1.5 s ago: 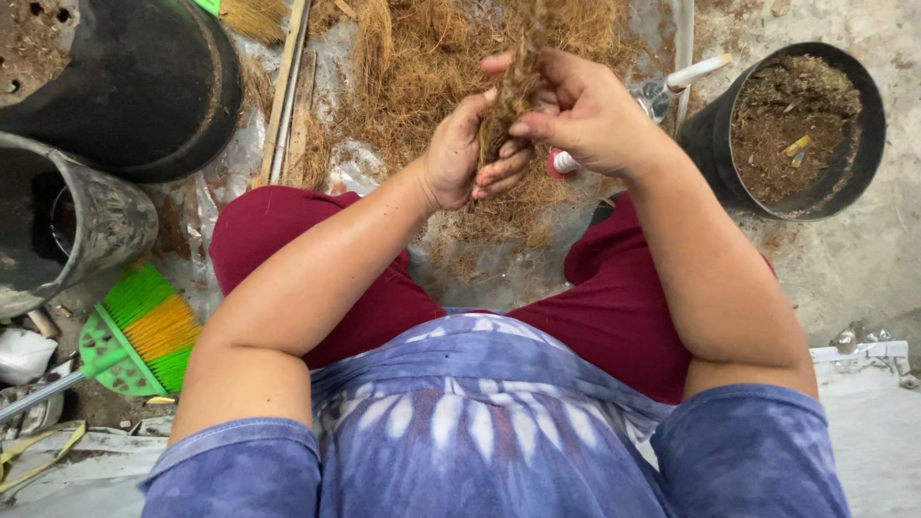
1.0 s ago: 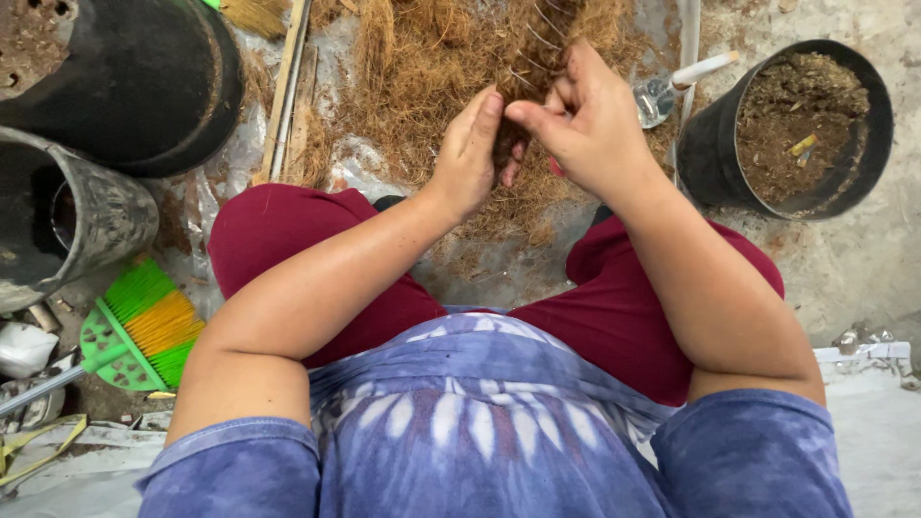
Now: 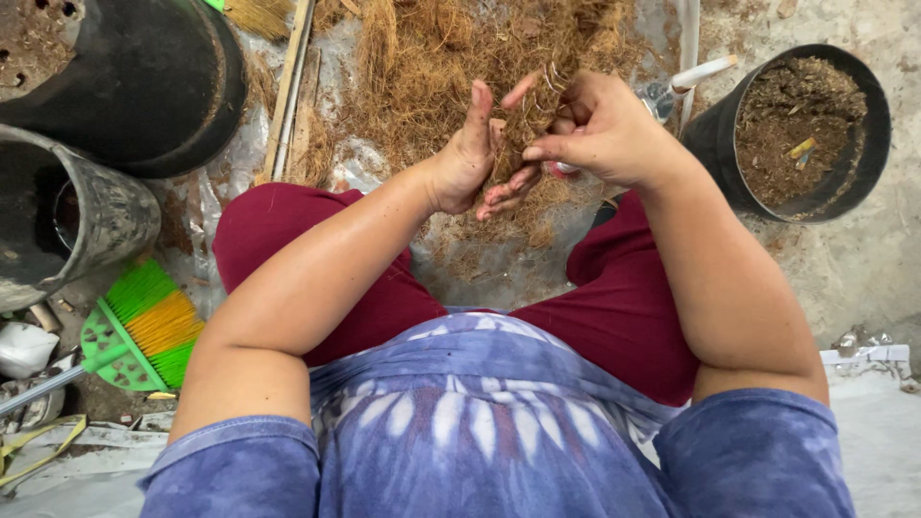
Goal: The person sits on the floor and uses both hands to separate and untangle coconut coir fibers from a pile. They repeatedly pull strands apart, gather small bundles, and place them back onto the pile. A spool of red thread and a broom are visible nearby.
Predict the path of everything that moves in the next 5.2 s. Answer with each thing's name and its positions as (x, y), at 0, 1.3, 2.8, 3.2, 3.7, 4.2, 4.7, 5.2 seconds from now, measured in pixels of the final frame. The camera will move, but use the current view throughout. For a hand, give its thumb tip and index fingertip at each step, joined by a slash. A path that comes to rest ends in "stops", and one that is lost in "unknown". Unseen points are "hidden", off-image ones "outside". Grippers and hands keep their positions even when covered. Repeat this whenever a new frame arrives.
coir-wrapped pole: (530, 101) (499, 75) (526, 73) (525, 71) (520, 71) (557, 91) (658, 68) (662, 61)
white thread strand: (541, 129) (513, 112) (503, 121) (503, 126) (503, 111) (552, 122) (593, 131) (583, 118)
clump of loose coir fiber: hidden hidden hidden hidden hidden hidden (425, 119) (404, 82)
left hand: (476, 83)/(542, 135) (446, 62)/(504, 109) (473, 99)/(517, 141) (478, 103)/(506, 136) (477, 87)/(514, 138) (519, 33)/(541, 68) (455, 140)/(444, 133) (428, 114)/(402, 67)
right hand: (528, 151)/(531, 111) (536, 117)/(539, 112) (520, 114)/(530, 86) (516, 139)/(546, 140) (516, 118)/(541, 95) (556, 112)/(587, 108) (615, 135)/(647, 132) (610, 130)/(628, 124)

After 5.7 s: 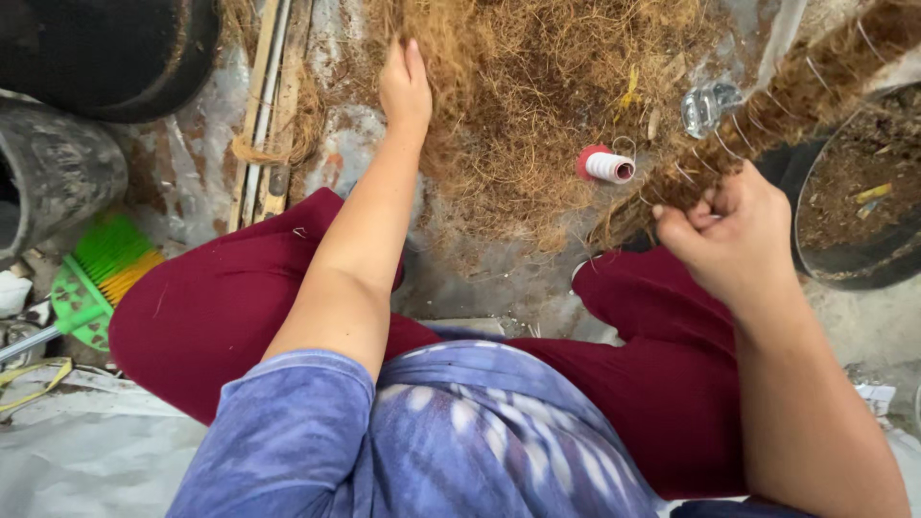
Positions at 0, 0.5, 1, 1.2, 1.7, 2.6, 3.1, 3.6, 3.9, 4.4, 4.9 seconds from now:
coir-wrapped pole: (770, 115) (771, 143) (795, 155) (813, 150) (818, 165) (797, 164) (796, 158) (778, 189) (755, 207) (746, 201) (764, 200)
white thread strand: (642, 187) (641, 220) (654, 220) (661, 216) (676, 226) (667, 226) (676, 225) (682, 240) (675, 246) (671, 240) (686, 241)
clump of loose coir fiber: (435, 46) (495, 121) (484, 83) (497, 84) (527, 52) (488, 130) (535, 55) (479, 49) (486, 103) (493, 163) (539, 164)
left hand: (416, 4)/(402, 0) (516, 204)/(520, 169) (513, 124)/(509, 78) (520, 138)/(518, 74) (532, 66)/(529, 62) (502, 128)/(472, 112) (550, 54)/(554, 24) (492, 15)/(491, 5) unknown
right hand: (662, 209)/(686, 187) (655, 233)/(673, 198) (670, 235)/(692, 213) (676, 232)/(697, 215) (691, 240)/(720, 225) (683, 240)/(715, 223) (693, 238)/(727, 224) (699, 251)/(722, 223) (691, 258)/(717, 235) (687, 252)/(718, 240) (702, 251)/(737, 248)

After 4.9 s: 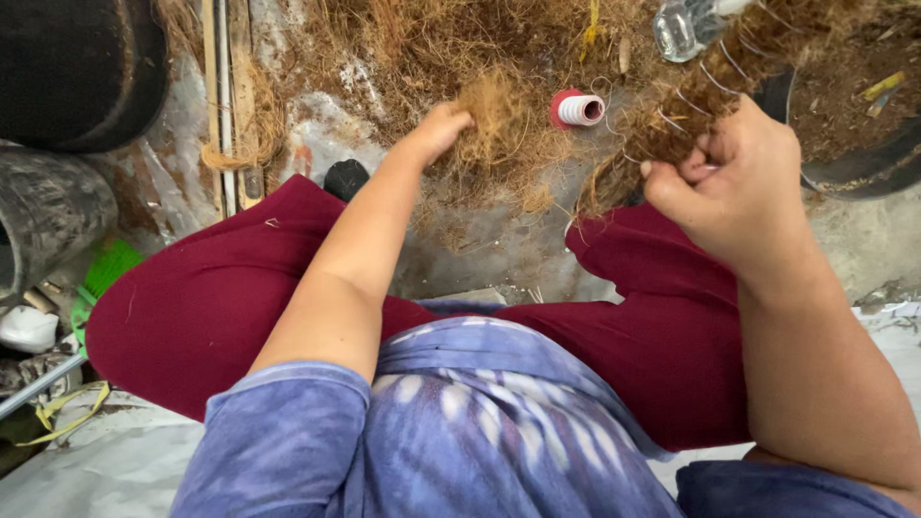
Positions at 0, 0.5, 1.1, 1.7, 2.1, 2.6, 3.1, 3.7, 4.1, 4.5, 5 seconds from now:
coir-wrapped pole: (702, 89) (695, 107) (734, 113) (772, 102) (744, 90) (704, 80) (527, 44) (542, 54) (507, 57) (515, 26) (518, 31)
white thread strand: (627, 154) (625, 165) (657, 148) (681, 150) (681, 141) (609, 169) (484, 171) (517, 128) (500, 131) (519, 157) (520, 160)
clump of loose coir fiber: (492, 112) (406, 81) (504, 127) (539, 168) (527, 76) (476, 75) (460, 110) (496, 147) (489, 144) (489, 123) (490, 114)
left hand: (481, 114)/(491, 112) (404, 75)/(403, 60) (542, 168)/(534, 147) (532, 174)/(531, 164) (508, 56)/(514, 37) (439, 19)/outside (407, 85)/(464, 76) (472, 139)/(518, 108) (516, 142)/(531, 94) (533, 124)/(531, 74) (538, 115)/(530, 68)
right hand: (647, 162)/(682, 150) (644, 171)/(680, 158) (688, 159)/(717, 127) (711, 168)/(744, 143) (711, 151)/(730, 105) (632, 180)/(657, 135) (512, 176)/(532, 134) (538, 135)/(536, 75) (515, 143)/(511, 64) (528, 163)/(577, 108) (537, 184)/(580, 195)

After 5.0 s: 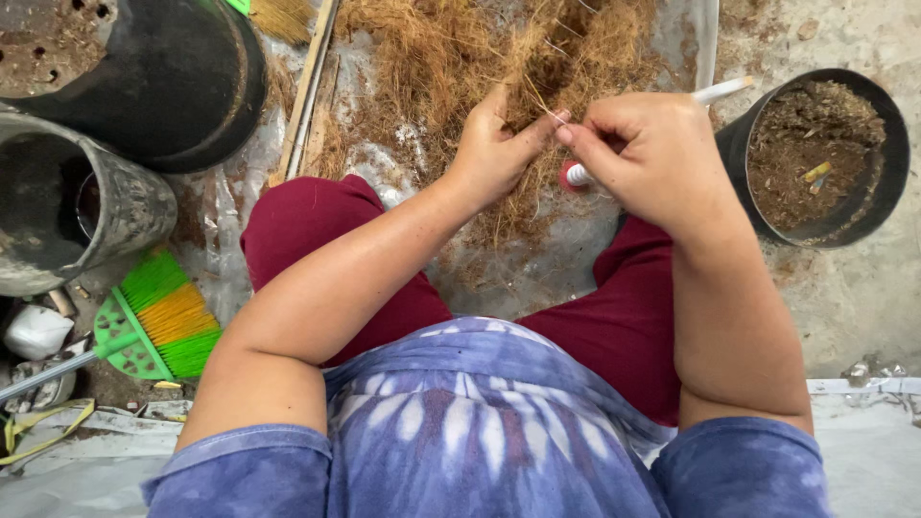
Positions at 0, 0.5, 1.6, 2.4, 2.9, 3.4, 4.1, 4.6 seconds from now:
coir-wrapped pole: (547, 69) (585, 72) (618, 99) (563, 61) (519, 66) (525, 68) stops
white thread strand: (554, 118) (568, 139) (567, 166) (553, 100) (545, 87) (571, 104) (545, 107) (539, 118)
clump of loose coir fiber: (524, 122) (527, 157) (511, 200) (525, 145) (503, 141) stops
left hand: (557, 121)/(552, 95) (551, 186)/(571, 148) (551, 193)/(573, 164) (545, 113)/(548, 95) (518, 92)/(523, 60) (531, 115)/(533, 88) (515, 109)/(535, 94) (512, 95)/(532, 108)
right hand: (565, 130)/(590, 147) (578, 136)/(599, 71) (570, 173)/(556, 132) (570, 113)/(596, 44) (599, 140)/(613, 129) (656, 164)/(618, 166) (557, 129)/(574, 138) (548, 131)/(557, 145)

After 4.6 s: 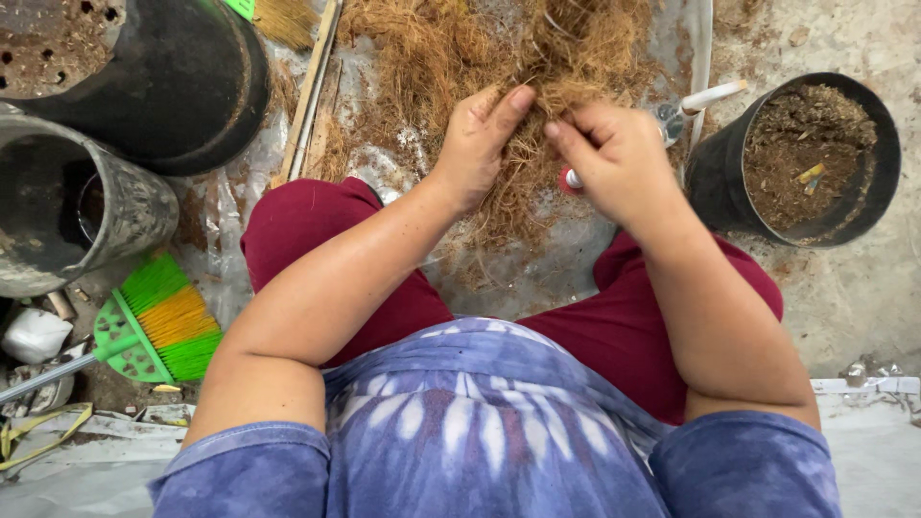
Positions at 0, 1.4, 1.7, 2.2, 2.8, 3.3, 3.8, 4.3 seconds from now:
coir-wrapped pole: (535, 65) (534, 63) (528, 64) (517, 61) (484, 52) (531, 65) (549, 72) (609, 89)
white thread strand: (544, 118) (552, 145) (575, 133) (574, 112) (576, 101) (561, 101) (560, 123) (579, 149)
clump of loose coir fiber: (512, 147) (506, 149) (501, 151) (495, 147) (481, 132) (504, 150) (521, 153) (529, 171)
left hand: (518, 95)/(537, 108) (520, 95)/(531, 115) (516, 97)/(527, 116) (507, 90)/(520, 107) (487, 68)/(504, 81) (528, 99)/(529, 105) (542, 125)/(549, 101) (537, 190)/(560, 141)
right hand: (553, 130)/(562, 144) (580, 100)/(584, 109) (687, 44)/(684, 60) (654, 59)/(672, 22) (639, 146)/(633, 165) (637, 100)/(614, 121) (575, 145)/(579, 157) (553, 163)/(536, 131)

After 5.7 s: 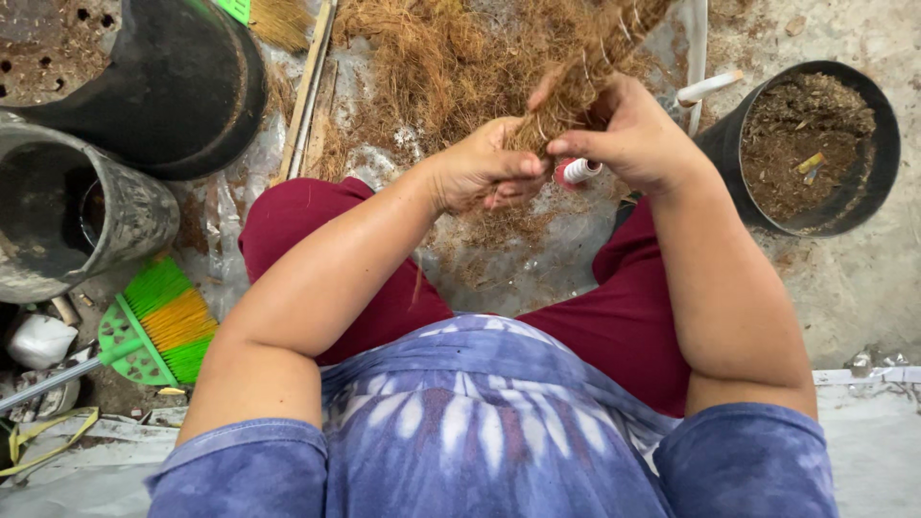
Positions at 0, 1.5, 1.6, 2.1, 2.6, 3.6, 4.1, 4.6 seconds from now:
coir-wrapped pole: (583, 78) (588, 74) (584, 66) (577, 73) (585, 81) (565, 76) (580, 74) (548, 72)
white thread strand: (544, 135) (545, 102) (547, 97) (543, 104) (539, 107) (533, 113) hidden hidden
clump of loose coir fiber: (530, 141) (536, 119) (533, 115) (537, 130) (537, 141) (527, 133) (530, 134) (522, 129)
left hand: (540, 158)/(546, 154) (547, 130)/(552, 111) (543, 123)/(549, 113) (522, 106)/(551, 115) (529, 114)/(551, 138) (503, 91)/(543, 133) (505, 100)/(539, 139) (494, 90)/(521, 123)
right hand: (552, 147)/(540, 91) (550, 108)/(574, 59) (552, 108)/(573, 56) (564, 135)/(554, 83) (540, 144)/(559, 112) (555, 140)/(551, 72) (528, 127)/(556, 87) (537, 130)/(571, 102)

